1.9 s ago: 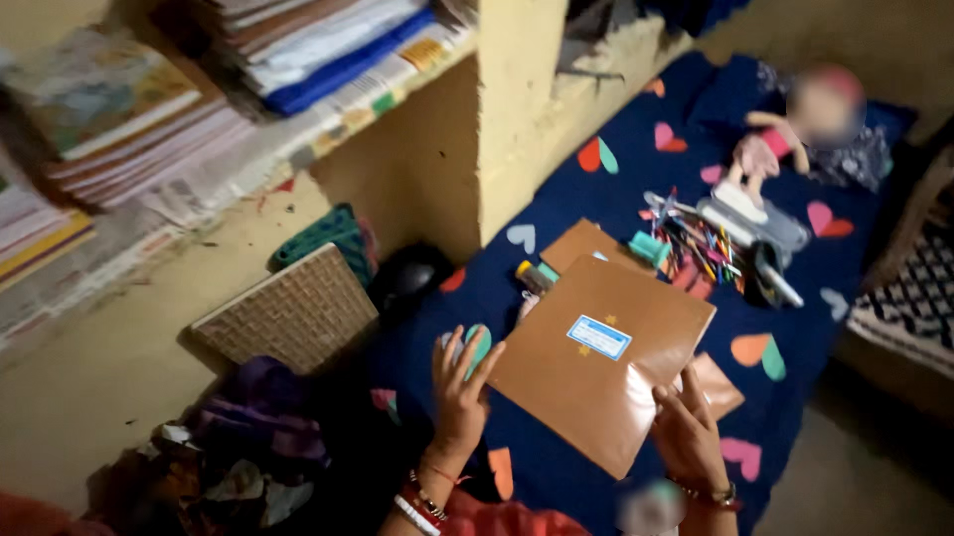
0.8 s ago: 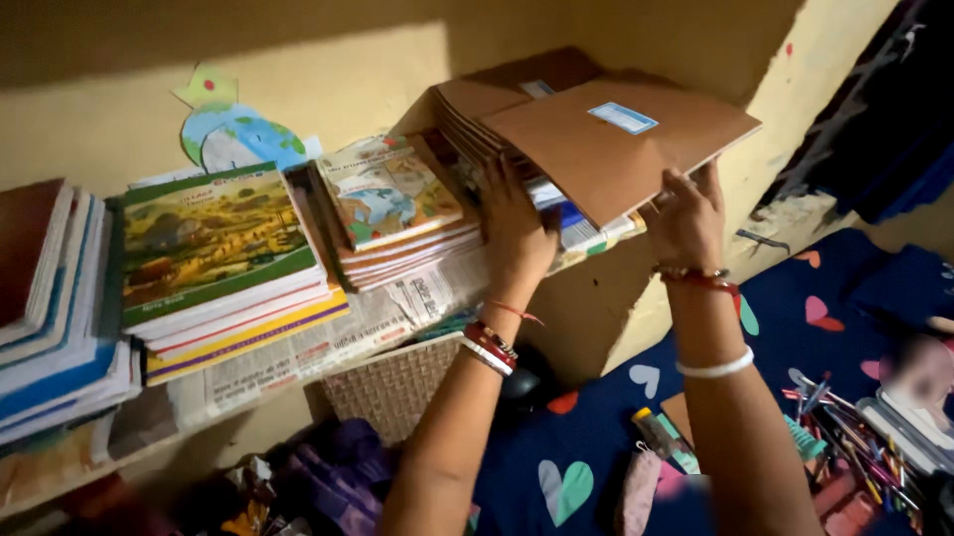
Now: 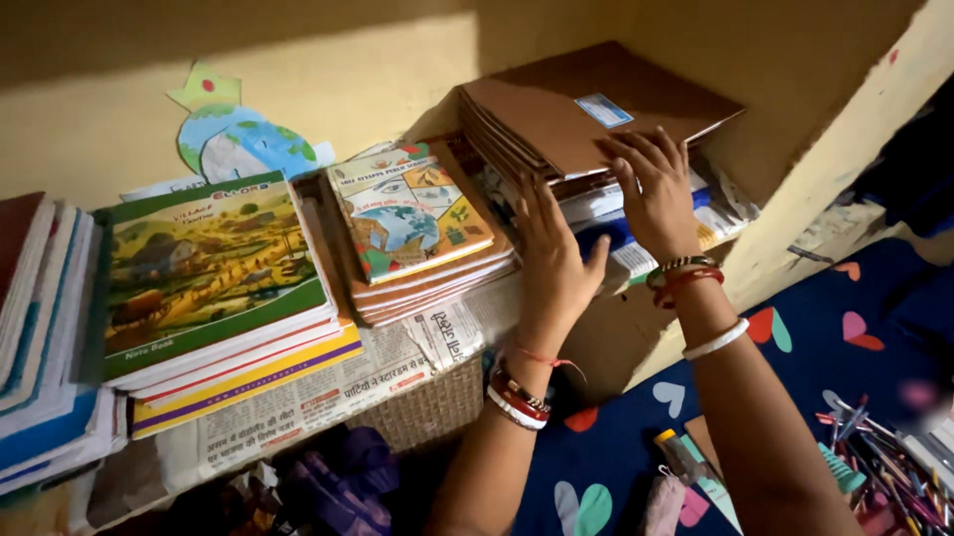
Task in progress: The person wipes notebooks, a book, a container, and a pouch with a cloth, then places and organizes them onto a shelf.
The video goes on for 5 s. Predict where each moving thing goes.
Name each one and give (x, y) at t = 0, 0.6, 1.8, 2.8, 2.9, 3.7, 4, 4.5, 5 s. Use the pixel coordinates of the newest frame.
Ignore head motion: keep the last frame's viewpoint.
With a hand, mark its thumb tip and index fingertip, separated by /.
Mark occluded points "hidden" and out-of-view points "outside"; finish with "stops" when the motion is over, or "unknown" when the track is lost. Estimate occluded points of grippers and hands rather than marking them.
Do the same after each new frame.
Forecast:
brown covered notebook with label: (602, 107) (589, 96) (574, 84) hidden hidden hidden hidden hidden hidden
brown covered notebook with label: (701, 435) (701, 435) (701, 435) (701, 435) (701, 435) (701, 435) (701, 435) (701, 435) (831, 464)
left hand: (609, 238)/(538, 176) (611, 246)/(538, 181) (593, 228)/(534, 161) outside outside outside outside outside (740, 513)/(739, 519)
right hand: (620, 160)/(605, 141) (596, 143)/(586, 127) (585, 221)/(619, 171) outside outside outside outside outside outside

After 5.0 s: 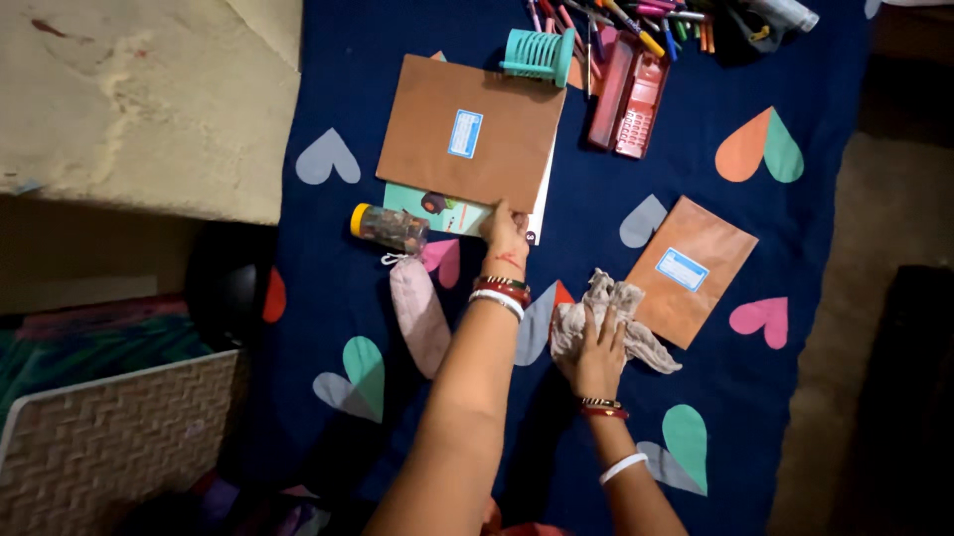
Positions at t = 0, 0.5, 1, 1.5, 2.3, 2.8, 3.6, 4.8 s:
brown covered notebook with label: (468, 134) (502, 190) (573, 332) (584, 334) (572, 327) (584, 411) (603, 393) (575, 392)
crumpled pale cloth: (608, 320) (604, 314) (605, 388) (551, 265) (634, 347) (648, 411) (551, 341) (647, 394)
left hand: (504, 192)/(508, 196) (523, 259)/(509, 243) (536, 399)/(535, 384) (536, 401)/(533, 382) (527, 387)/(519, 366) (437, 354)/(494, 339) (494, 366)/(491, 362) (501, 386)/(484, 369)
right hand: (558, 359)/(590, 305) (592, 346)/(603, 314) (581, 434)/(600, 388) (511, 310)/(518, 266) (631, 348)/(658, 332) (642, 452)/(630, 437) (518, 375)/(524, 330) (611, 410)/(648, 383)

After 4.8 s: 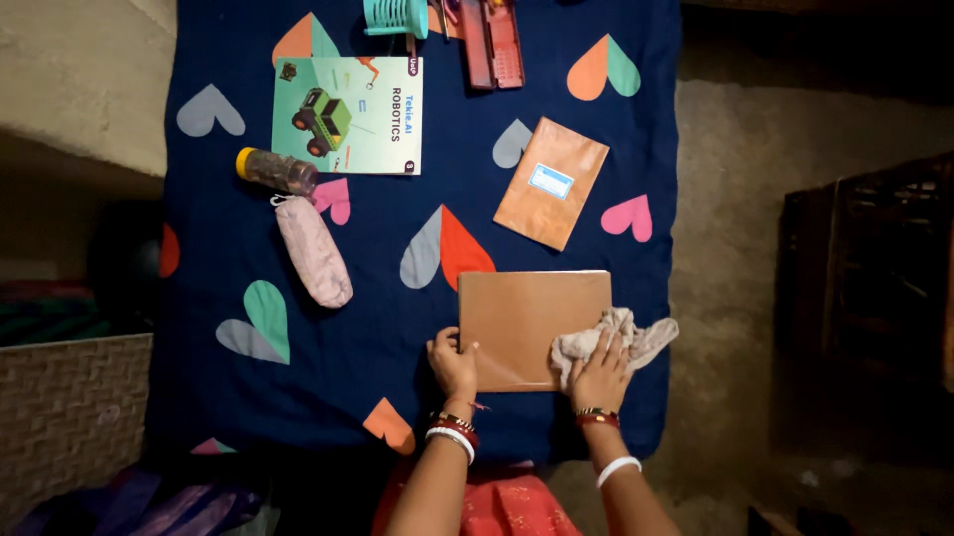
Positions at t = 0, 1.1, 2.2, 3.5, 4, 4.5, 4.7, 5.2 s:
brown covered notebook with label: (535, 329) (498, 377) outside hidden hidden hidden hidden hidden
crumpled pale cloth: (611, 342) (588, 393) (503, 443) stops
left hand: (475, 346)/(457, 332) (472, 392)/(462, 370) outside unknown
right hand: (579, 359)/(609, 328) (579, 403)/(599, 375) (422, 351)/(423, 331) unknown

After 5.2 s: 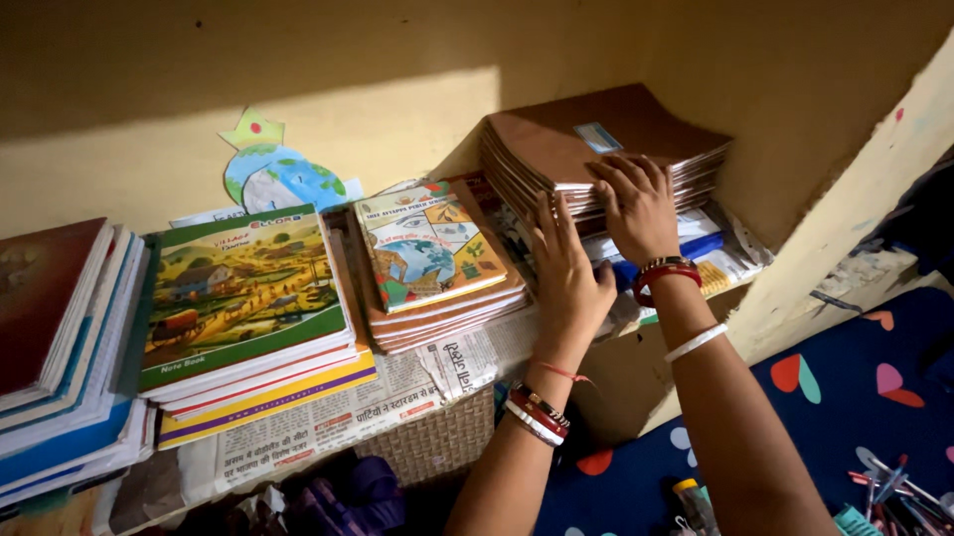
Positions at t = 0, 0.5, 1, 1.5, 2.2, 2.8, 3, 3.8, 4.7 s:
green robotics book: (645, 480) (645, 480) (645, 480) (645, 480) (645, 480) (645, 480) (645, 480) (645, 480) outside
left hand: (604, 264)/(555, 194) (605, 267)/(558, 198) (583, 257)/(534, 185) (595, 422)/(606, 397) outside outside outside outside outside
right hand: (602, 182)/(593, 163) (598, 195)/(593, 167) (578, 256)/(597, 197) (691, 441)/(686, 414) outside outside outside outside outside

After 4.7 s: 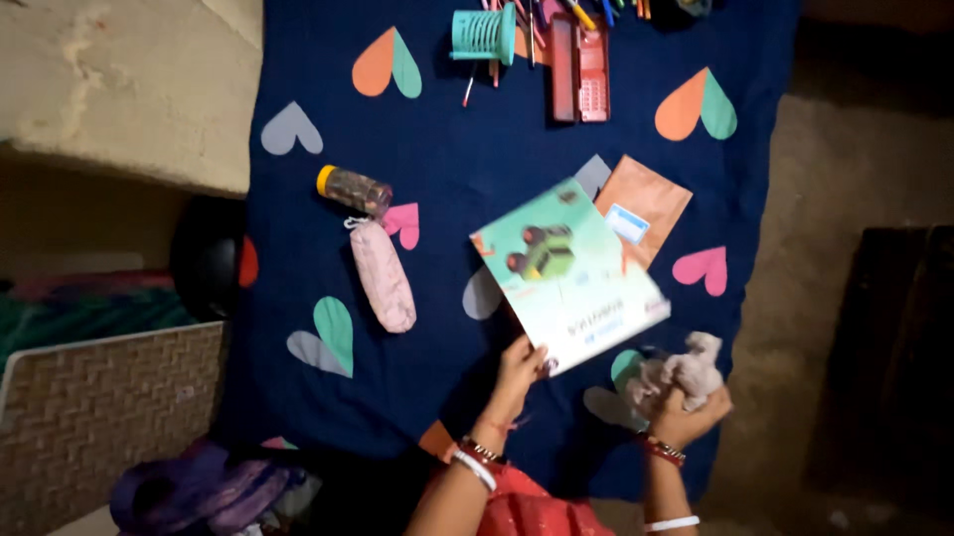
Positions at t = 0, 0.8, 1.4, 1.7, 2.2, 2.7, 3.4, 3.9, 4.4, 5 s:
crumpled pale cloth: (680, 377) (530, 250) (603, 265) (586, 313) (597, 326) (605, 341) (538, 335) (525, 266) (587, 282) (595, 337)
green robotics book: (569, 275) (577, 292) (565, 284) (568, 280) (565, 275) (555, 266) (547, 302) (544, 297) (535, 298) (530, 304)
left hand: (542, 344)/(547, 332) (523, 351)/(524, 339) (514, 345)/(515, 331) (502, 324)/(516, 329) (514, 329)/(520, 326) (504, 333)/(513, 325) (467, 328)/(461, 305) (491, 340)/(472, 303) (495, 342)/(466, 303) (476, 328)/(464, 316)
right hand: (672, 381)/(702, 371) (513, 282)/(513, 243) (567, 283)/(601, 249) (547, 324)/(586, 293) (566, 340)/(597, 309) (622, 331)/(624, 306) (527, 386)/(522, 334) (497, 299)/(500, 250) (554, 300)/(582, 260) (565, 354)/(592, 320)

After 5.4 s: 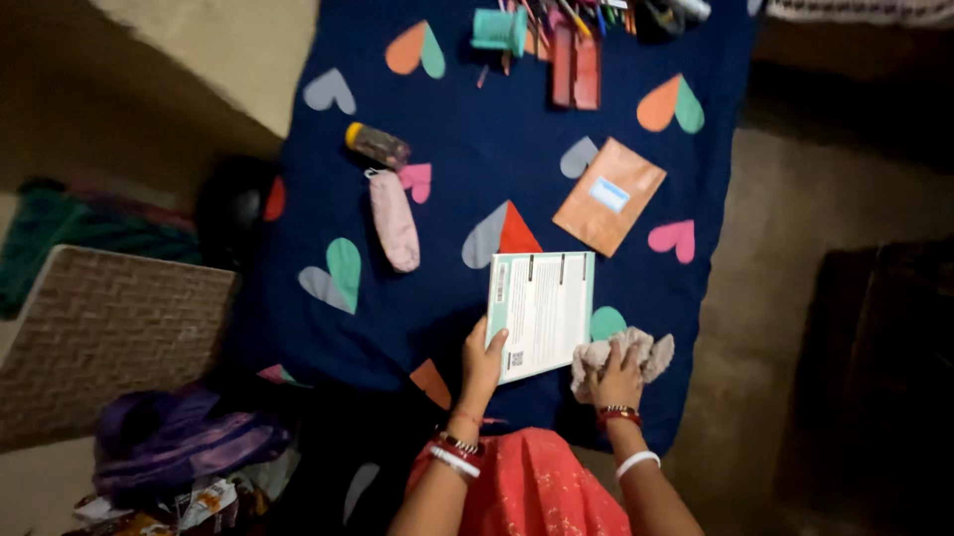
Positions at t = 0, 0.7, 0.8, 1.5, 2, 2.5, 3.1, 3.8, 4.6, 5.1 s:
crumpled pale cloth: (620, 359) (540, 508) stops
green robotics book: (540, 313) (416, 451) (378, 474) outside hidden hidden hidden hidden hidden hidden
left hand: (504, 330)/(497, 311) (390, 476)/(422, 452) (374, 500)/(399, 482) (30, 403)/outside unknown
right hand: (592, 367)/(617, 337) (534, 331)/(507, 310) (510, 342)/(489, 310) (399, 199)/(382, 39) unknown

